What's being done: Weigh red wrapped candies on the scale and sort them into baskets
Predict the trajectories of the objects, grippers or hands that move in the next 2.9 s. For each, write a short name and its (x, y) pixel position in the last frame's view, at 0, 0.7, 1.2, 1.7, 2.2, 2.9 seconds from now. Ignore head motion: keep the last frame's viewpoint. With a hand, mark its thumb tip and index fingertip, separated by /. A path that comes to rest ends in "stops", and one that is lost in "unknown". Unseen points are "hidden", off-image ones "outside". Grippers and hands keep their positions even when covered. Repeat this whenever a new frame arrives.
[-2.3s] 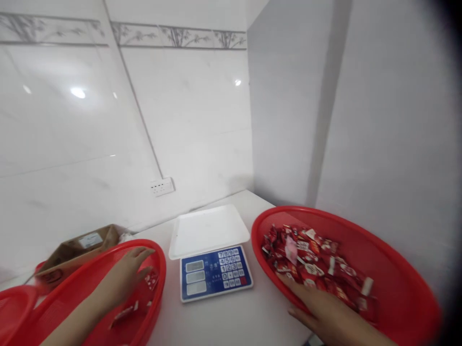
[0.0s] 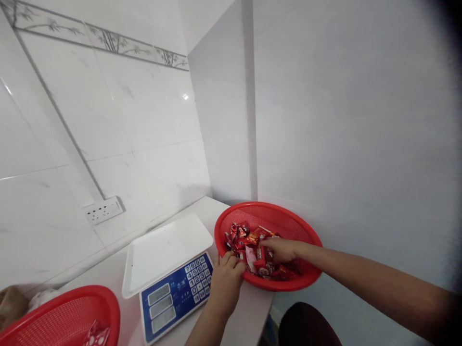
handful of small red wrapped candies: hidden (252, 219) (230, 221) (184, 253) (170, 257) (177, 242)
left hand: (243, 271)/(246, 270) (212, 301)/(215, 285) (196, 285)/(196, 274) (174, 260)/(179, 261) (158, 271)/(162, 267) (193, 293)/(196, 294)
right hand: (277, 265)/(260, 255) (249, 218)/(250, 217) (232, 225)/(232, 219) (185, 255)/(184, 245) (175, 258)/(175, 249) (170, 237)/(171, 235)

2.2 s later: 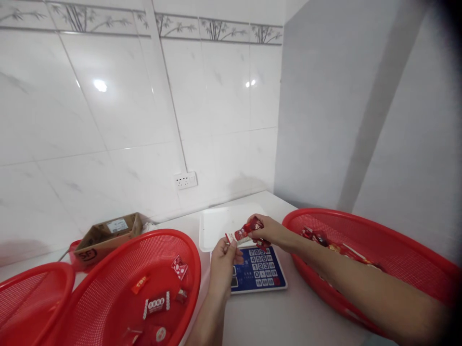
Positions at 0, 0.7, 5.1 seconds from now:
handful of small red wrapped candies: (245, 232) (246, 222) (236, 228)
left hand: (237, 239)/(237, 237) (269, 273)/(269, 276) (272, 307)/(277, 308)
right hand: (249, 234)/(249, 227) (240, 215)/(240, 214) (255, 210)/(253, 211)

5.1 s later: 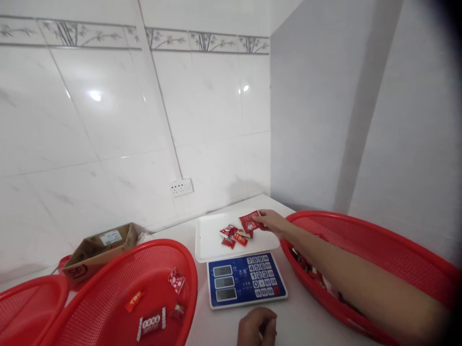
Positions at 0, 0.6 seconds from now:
square red candy packet: (250, 221) (248, 234)
right hand: (250, 216)/(249, 218) (255, 231)/(250, 226)

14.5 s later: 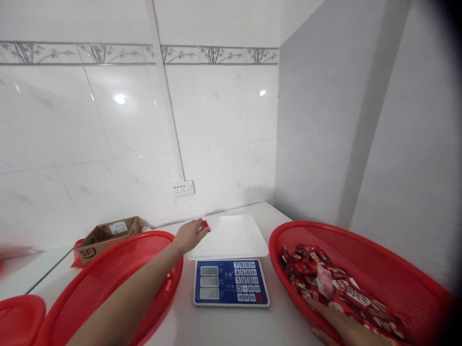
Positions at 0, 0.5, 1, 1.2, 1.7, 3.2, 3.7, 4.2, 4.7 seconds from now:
handful of small red wrapped candies: (204, 227) (183, 246) (157, 270) stops
handful of red candy packets: hidden hidden hidden hidden (353, 306) (264, 226) (225, 233) (224, 237) (224, 237)
left hand: (208, 229)/(205, 230) (182, 259)/(183, 243) outside/(324, 303) outside/(333, 313) outside/(334, 312) (293, 344)/(296, 306) (218, 307)/(220, 290) (221, 313)/(225, 298) (223, 314)/(227, 298)

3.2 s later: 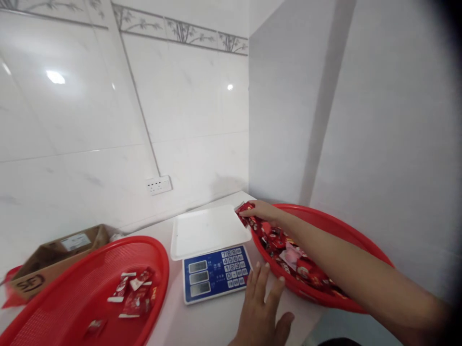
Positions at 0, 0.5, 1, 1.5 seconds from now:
handful of red candy packets: (246, 213) (210, 227) (209, 231) (209, 231)
left hand: (281, 313)/(282, 280) (211, 302)/(213, 285) (215, 307)/(218, 291) (217, 307)/(219, 291)
right hand: (240, 215)/(241, 212) (205, 214)/(211, 212) (212, 211)/(214, 206) (209, 215)/(209, 210)

